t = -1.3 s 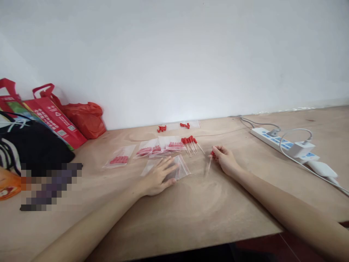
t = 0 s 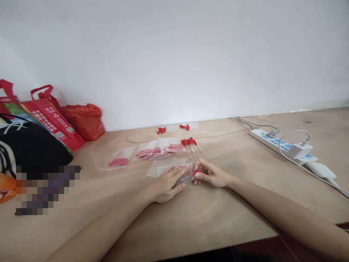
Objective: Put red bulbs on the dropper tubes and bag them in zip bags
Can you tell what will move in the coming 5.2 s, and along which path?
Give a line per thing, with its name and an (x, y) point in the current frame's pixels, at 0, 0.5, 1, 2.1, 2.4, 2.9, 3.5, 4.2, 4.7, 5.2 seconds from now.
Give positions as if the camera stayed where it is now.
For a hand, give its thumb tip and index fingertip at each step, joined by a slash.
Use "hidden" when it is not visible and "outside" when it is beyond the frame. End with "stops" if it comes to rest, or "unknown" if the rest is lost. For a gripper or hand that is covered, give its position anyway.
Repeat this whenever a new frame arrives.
clear zip bag: (179, 175) (181, 175) (183, 171) (186, 167) (188, 168) stops
clear zip bag: (163, 170) (138, 174) stops
dropper with red bulb: (198, 146) (198, 146) (198, 146) (198, 146) (198, 146) (204, 143) (211, 154) (194, 170) (190, 171) (190, 171)
left hand: (185, 186)/(189, 166) (158, 185)/(157, 166) (186, 184)/(191, 172) (174, 175)/(183, 171) (174, 176)/(183, 172) (176, 180)/(184, 176) (177, 180)/(184, 172) stops
right hand: (196, 175)/(197, 173) (200, 169)/(200, 168) (202, 170)/(197, 168) (198, 162)/(201, 164) (199, 148)/(201, 149) (202, 143)/(202, 139) (211, 151)/(214, 150) (199, 167)/(197, 167) (201, 152)/(202, 153) unknown

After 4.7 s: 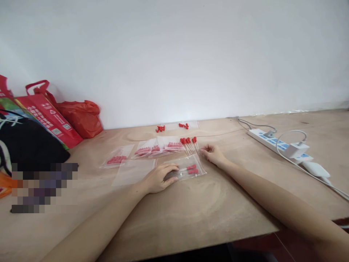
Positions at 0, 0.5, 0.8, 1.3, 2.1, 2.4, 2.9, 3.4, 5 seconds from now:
dropper with red bulb: (196, 144) (201, 146) (204, 147) (210, 148) (192, 168) (190, 168) hidden hidden hidden
dropper with red bulb: (194, 146) (194, 146) (202, 147) (198, 150) (211, 151) (214, 152) (210, 151) (210, 151) hidden
left hand: (177, 178)/(180, 172) (176, 178)/(181, 170) (176, 178)/(181, 169) (177, 178)/(181, 169) (177, 179)/(182, 168) (177, 179)/(183, 170) (178, 182)/(187, 174) (177, 180)/(185, 170) (177, 180)/(184, 171)

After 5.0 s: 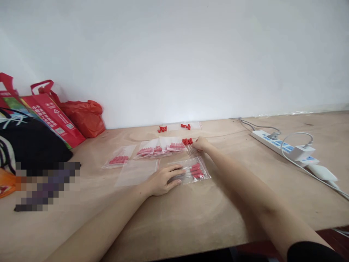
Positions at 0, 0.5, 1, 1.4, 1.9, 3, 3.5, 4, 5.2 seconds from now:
clear zip bag: (191, 170) (192, 171) (192, 170) (192, 170) (192, 170) (215, 144) stops
clear zip bag: (137, 173) (137, 173) (137, 173) (137, 173) (137, 173) (142, 172) (177, 176) (181, 174) (184, 171)
dropper with red bulb: (193, 145) (212, 147) (199, 158) (193, 164) hidden hidden hidden hidden hidden
dropper with red bulb: (190, 146) (190, 146) (190, 146) (190, 146) (190, 146) (190, 146) (197, 145) (205, 149) (201, 161)
left hand: (179, 181)/(187, 172) (179, 181)/(187, 172) (180, 181)/(187, 165) (180, 180)/(187, 164) (180, 180)/(188, 171) (140, 181)/(148, 171) (185, 189)/(186, 177) (182, 184)/(185, 173) (186, 181)/(188, 167)
right hand: (192, 147)/(194, 147) (210, 150)/(217, 137) (205, 152)/(205, 151) (196, 161)/(198, 160) (196, 159)/(199, 158) (218, 144)/(217, 141) (197, 145)/(199, 140) (203, 146)/(206, 138) (202, 160)/(206, 159)

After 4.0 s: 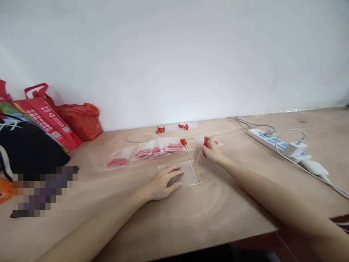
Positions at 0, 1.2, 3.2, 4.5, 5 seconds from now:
clear zip bag: (179, 174) (182, 172) (187, 172) stops
dropper with red bulb: (202, 148) (198, 161) (189, 175) stops
dropper with red bulb: (188, 146) (188, 146) hidden (192, 169) (188, 171)
right hand: (201, 146)/(203, 138) (200, 160)/(204, 158) unknown

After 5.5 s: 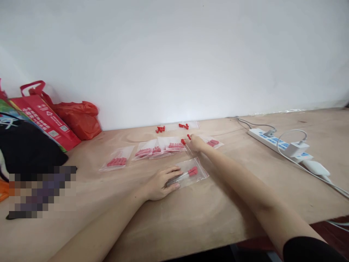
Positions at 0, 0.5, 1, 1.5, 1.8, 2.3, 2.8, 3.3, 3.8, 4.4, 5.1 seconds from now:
dropper with red bulb: (190, 140) (207, 152) (192, 168) (191, 170) hidden hidden hidden hidden hidden hidden hidden
dropper with red bulb: (186, 146) (186, 146) (186, 146) (186, 146) (186, 145) (210, 146) (196, 162) (191, 168) hidden hidden hidden
dropper with red bulb: (184, 147) (184, 147) (184, 147) (184, 147) (184, 147) (184, 147) (184, 147) (184, 147) (184, 147) (188, 145) (208, 150)
right hand: (190, 143)/(190, 138) (207, 149)/(211, 145) (196, 164)/(195, 163) (197, 152)/(202, 156) (186, 147)/(188, 146) (207, 149)/(214, 135) (200, 156)/(202, 156) (197, 166)/(197, 167) (195, 160)/(197, 164) (186, 148)/(188, 145) (204, 150)/(213, 141)

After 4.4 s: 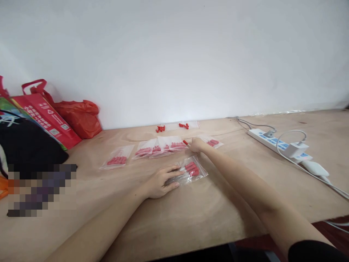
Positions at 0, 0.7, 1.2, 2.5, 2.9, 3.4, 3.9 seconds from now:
clear zip bag: (189, 171) (189, 171) (188, 171) (189, 170) (197, 172) (208, 152) (192, 150)
dropper with red bulb: (188, 145) (208, 150) (194, 159) (189, 166) hidden hidden hidden
left hand: (178, 185)/(185, 173) (178, 184)/(185, 173) (178, 184)/(184, 168) (178, 184)/(185, 172) (180, 173)/(186, 166) (182, 151)/(185, 150) (189, 164)/(191, 158)
right hand: (186, 148)/(187, 144) (203, 150)/(212, 141) (198, 153)/(202, 153) (195, 154)/(196, 155) (201, 160)/(205, 160) (220, 146)/(221, 147) (200, 153)/(203, 150)

